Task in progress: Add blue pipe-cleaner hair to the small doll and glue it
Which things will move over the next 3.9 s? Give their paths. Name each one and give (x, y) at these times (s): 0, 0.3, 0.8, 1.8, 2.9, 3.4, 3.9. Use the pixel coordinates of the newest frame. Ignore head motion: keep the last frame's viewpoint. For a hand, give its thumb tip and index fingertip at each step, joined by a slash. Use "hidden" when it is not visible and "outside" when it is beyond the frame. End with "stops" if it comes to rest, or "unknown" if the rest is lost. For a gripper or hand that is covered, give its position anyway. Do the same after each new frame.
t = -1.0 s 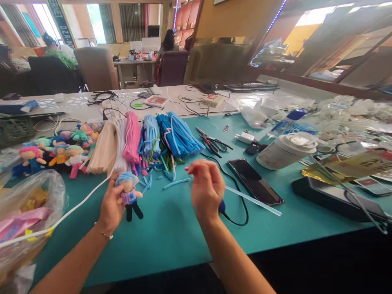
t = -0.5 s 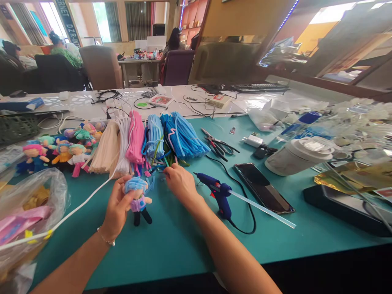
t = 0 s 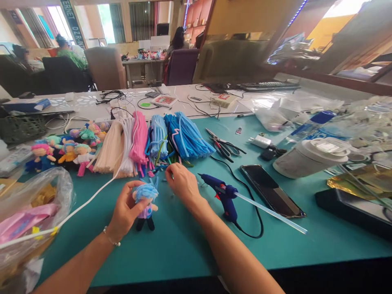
small doll with blue hair: (145, 205) (149, 207) (151, 225) stops
short blue pipe-cleaner piece: hidden (167, 180) (154, 188) (147, 198) (149, 199) (149, 196) (157, 186)
left hand: (149, 198)/(142, 186) (151, 206)/(145, 190) (152, 203)/(150, 194) (142, 196)/(146, 201) (145, 198)/(150, 201) (143, 196)/(148, 197) (133, 183)/(135, 190)
right hand: (168, 171)/(164, 174) (167, 171)/(162, 170) (157, 186)/(158, 189) (149, 195)/(150, 201) (152, 197)/(152, 205) (151, 194)/(154, 202) (158, 183)/(160, 190)

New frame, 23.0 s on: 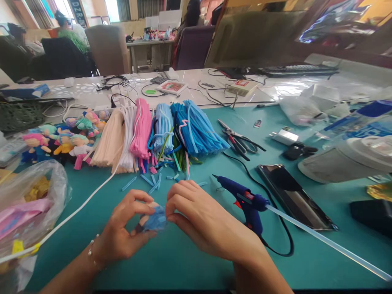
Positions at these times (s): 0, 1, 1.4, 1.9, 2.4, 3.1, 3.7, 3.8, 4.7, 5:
short blue pipe-cleaner piece: (165, 216) (165, 215) (166, 216) (169, 219) (169, 222) (168, 222) hidden hidden hidden hidden
left hand: (153, 228)/(154, 214) (153, 229)/(154, 213) (151, 225)/(158, 221) (150, 227)/(159, 225) (149, 228)/(155, 225) (150, 228)/(157, 227) (145, 223)/(150, 219) (146, 222)/(149, 217) (151, 224)/(156, 218) (148, 220)/(154, 212)
right hand: (167, 206)/(170, 220) (162, 209)/(171, 222) (164, 210)/(173, 223) (169, 211)/(169, 218) (169, 215)/(168, 219) (167, 213)/(168, 224) (180, 199)/(180, 211) (177, 200)/(177, 212) (167, 206)/(167, 217) (167, 200)/(164, 204)

